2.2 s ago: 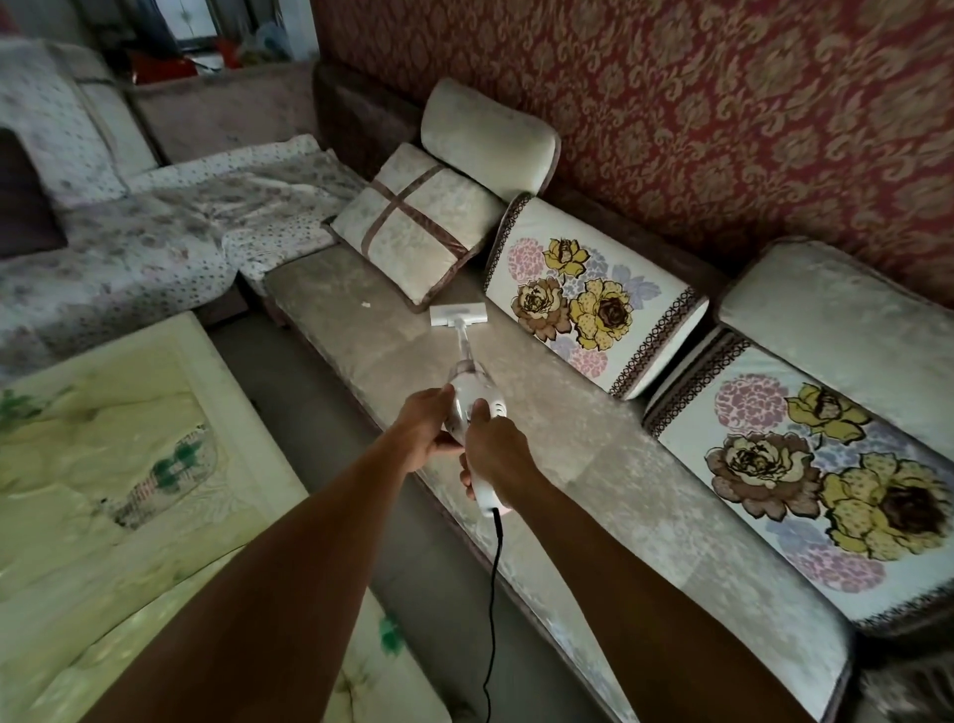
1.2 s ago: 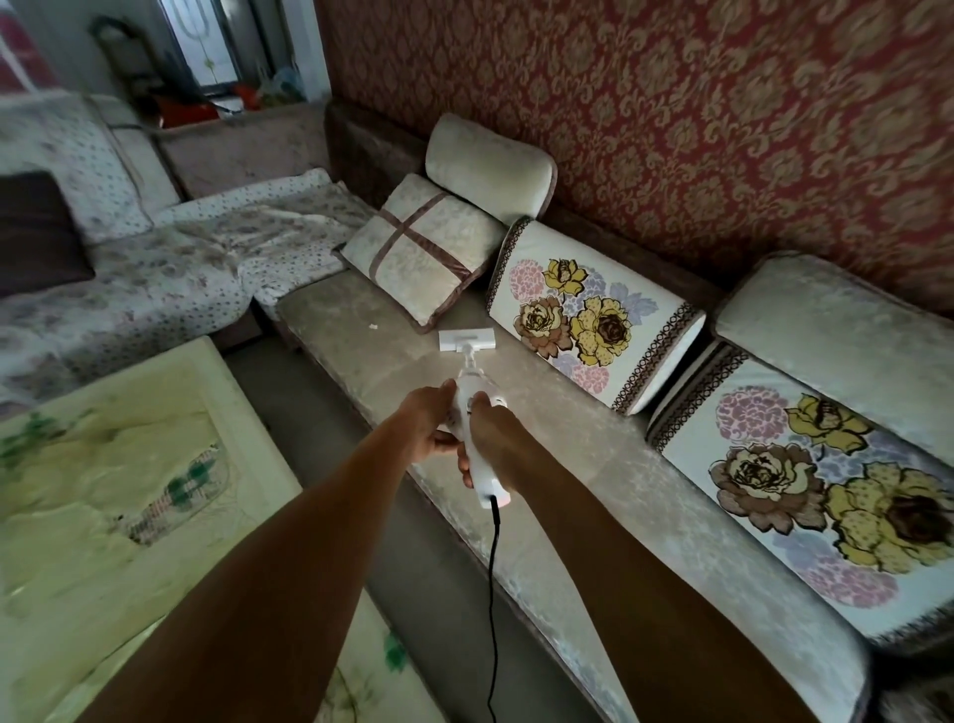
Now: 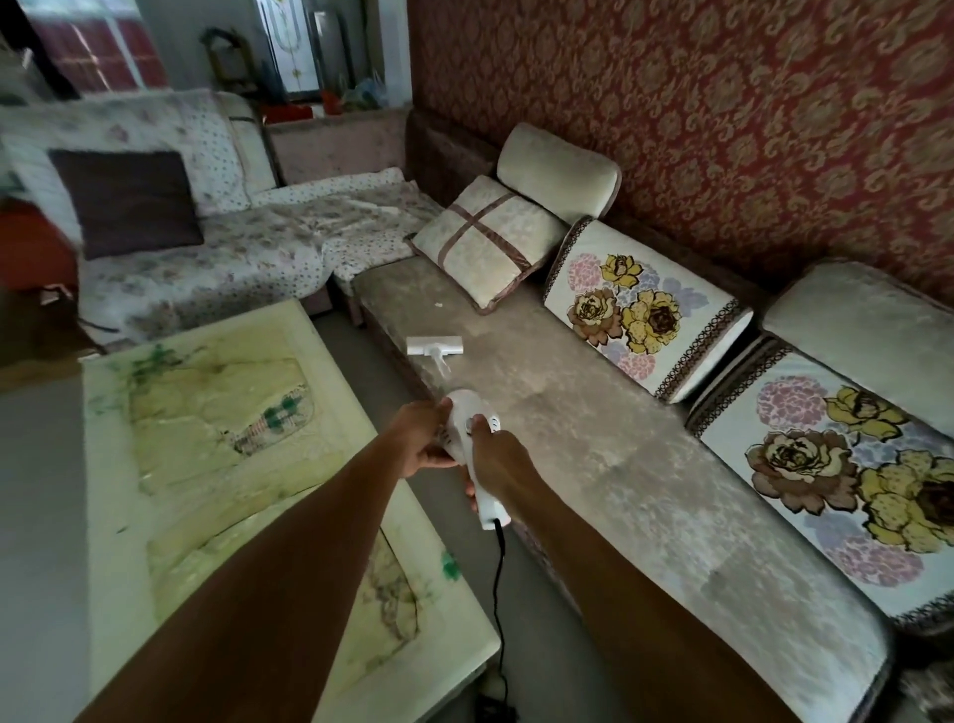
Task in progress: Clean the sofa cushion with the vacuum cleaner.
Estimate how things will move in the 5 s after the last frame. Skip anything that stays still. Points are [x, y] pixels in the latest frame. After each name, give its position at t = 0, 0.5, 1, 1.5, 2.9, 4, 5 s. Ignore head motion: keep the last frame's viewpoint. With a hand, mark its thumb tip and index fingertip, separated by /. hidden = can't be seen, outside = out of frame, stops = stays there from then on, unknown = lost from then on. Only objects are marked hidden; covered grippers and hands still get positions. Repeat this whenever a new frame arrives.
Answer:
white corded stick vacuum cleaner: [468, 413] [467, 357] [474, 317] [473, 302] [492, 405] [630, 404] [554, 629]
left hand: [454, 405]/[457, 415] [451, 353]/[454, 363] [456, 318]/[462, 327] [453, 301]/[461, 313] [472, 388]/[482, 406] [608, 385]/[610, 405] [540, 590]/[552, 622]
right hand: [477, 413]/[466, 459] [476, 356]/[471, 391] [479, 314]/[480, 349] [477, 297]/[478, 332] [493, 407]/[476, 442] [632, 410]/[604, 430] [547, 641]/[515, 683]

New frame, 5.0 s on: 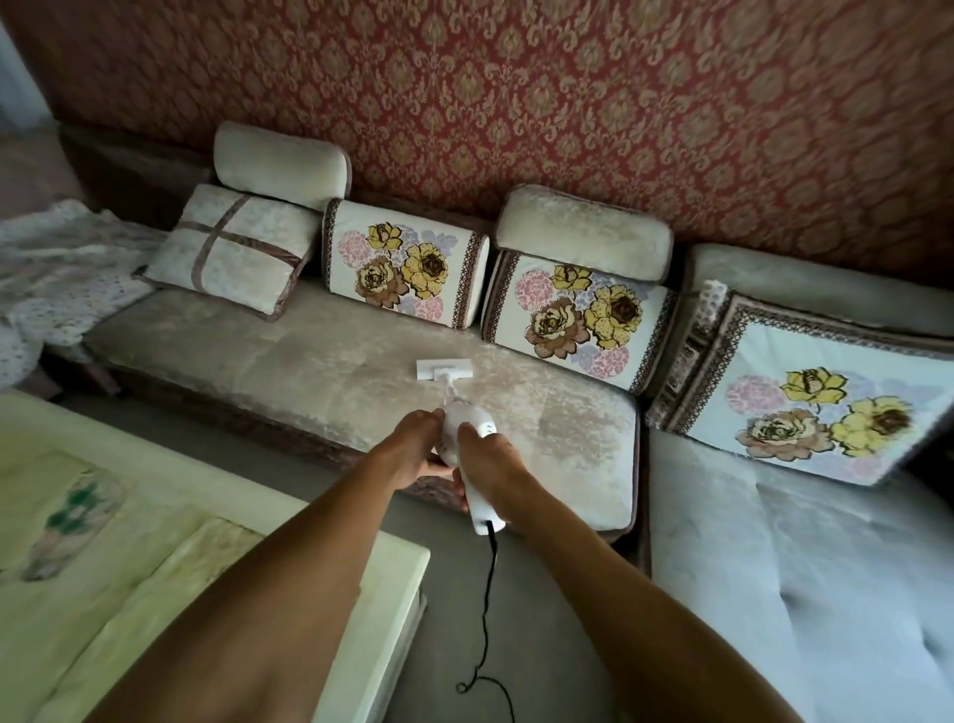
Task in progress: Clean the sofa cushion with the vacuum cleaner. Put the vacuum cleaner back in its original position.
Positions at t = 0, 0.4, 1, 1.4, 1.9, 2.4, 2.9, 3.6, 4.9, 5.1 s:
white corded stick vacuum cleaner: [465, 423] [497, 452] [553, 488] [573, 485] [669, 449] [806, 436] outside hidden hidden hidden
left hand: [446, 416]/[462, 426] [479, 441]/[490, 453] [525, 473]/[534, 483] [546, 466]/[547, 473] [666, 505]/[655, 395] [791, 499]/[780, 397] [951, 666]/outside unknown
right hand: [464, 428]/[458, 458] [498, 466]/[492, 497] [562, 503]/[554, 535] [579, 495]/[576, 534] [720, 466]/[745, 492] [865, 402]/[893, 353] outside unknown

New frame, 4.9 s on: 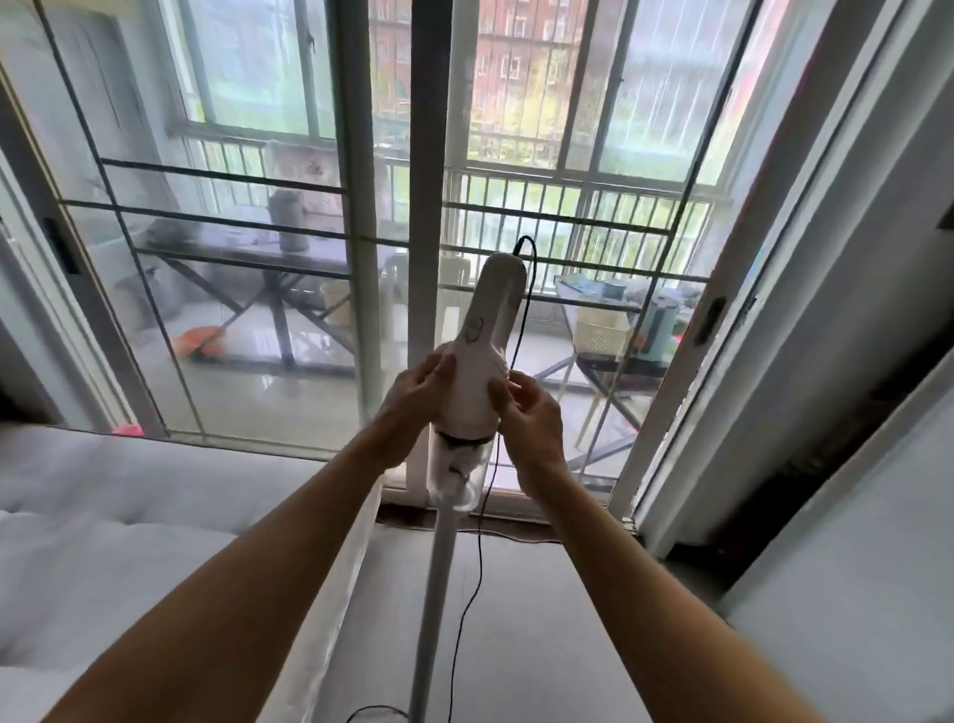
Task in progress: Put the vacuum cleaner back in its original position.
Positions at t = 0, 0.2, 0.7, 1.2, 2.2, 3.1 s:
white corded stick vacuum cleaner: [468, 395] [476, 363] [481, 306] [462, 300] [456, 314] [459, 327]
left hand: [457, 354]/[473, 347] [470, 332]/[477, 317] [478, 283]/[476, 275] [458, 277]/[457, 271] [460, 314]/[451, 304] [463, 325]/[448, 321]
right hand: [486, 381]/[494, 375] [497, 352]/[503, 347] [494, 296]/[493, 294] [468, 288]/[467, 288] [463, 314]/[464, 309] [464, 322]/[463, 314]

